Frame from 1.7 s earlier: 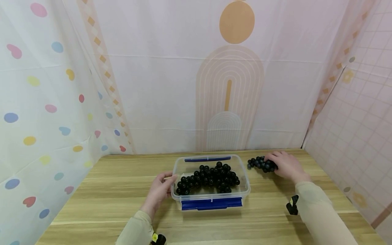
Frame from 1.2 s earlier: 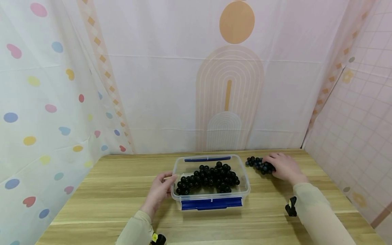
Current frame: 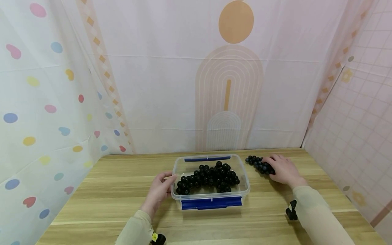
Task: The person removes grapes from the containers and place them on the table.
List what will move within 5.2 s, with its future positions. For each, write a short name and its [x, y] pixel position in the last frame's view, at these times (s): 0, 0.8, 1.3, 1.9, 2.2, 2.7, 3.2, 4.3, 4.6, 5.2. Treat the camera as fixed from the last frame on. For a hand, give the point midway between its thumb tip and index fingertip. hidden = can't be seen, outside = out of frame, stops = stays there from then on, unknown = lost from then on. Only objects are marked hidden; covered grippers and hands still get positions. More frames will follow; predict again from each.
right hand: [255, 166] [254, 165] [254, 164] [255, 162] [254, 161] [250, 159] [243, 158] [225, 164] [219, 166] [210, 171]

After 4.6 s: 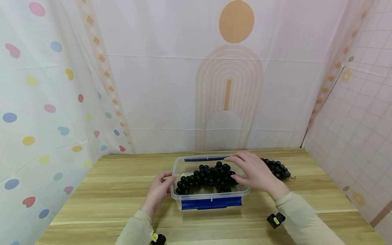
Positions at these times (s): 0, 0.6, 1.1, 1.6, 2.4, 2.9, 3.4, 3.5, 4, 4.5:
right hand: [219, 167] [210, 172] [206, 173] [203, 172] [198, 171] [198, 171] [197, 173] [197, 173] [196, 174] [195, 176]

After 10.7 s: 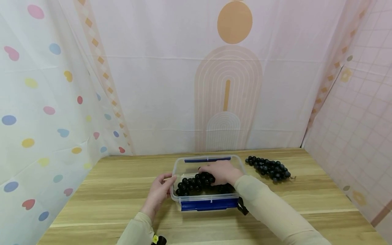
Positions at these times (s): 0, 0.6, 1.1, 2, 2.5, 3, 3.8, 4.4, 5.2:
right hand: [196, 178] [196, 178] [196, 177] [198, 176] [198, 175] [199, 174] [200, 172] [201, 172] [202, 169]

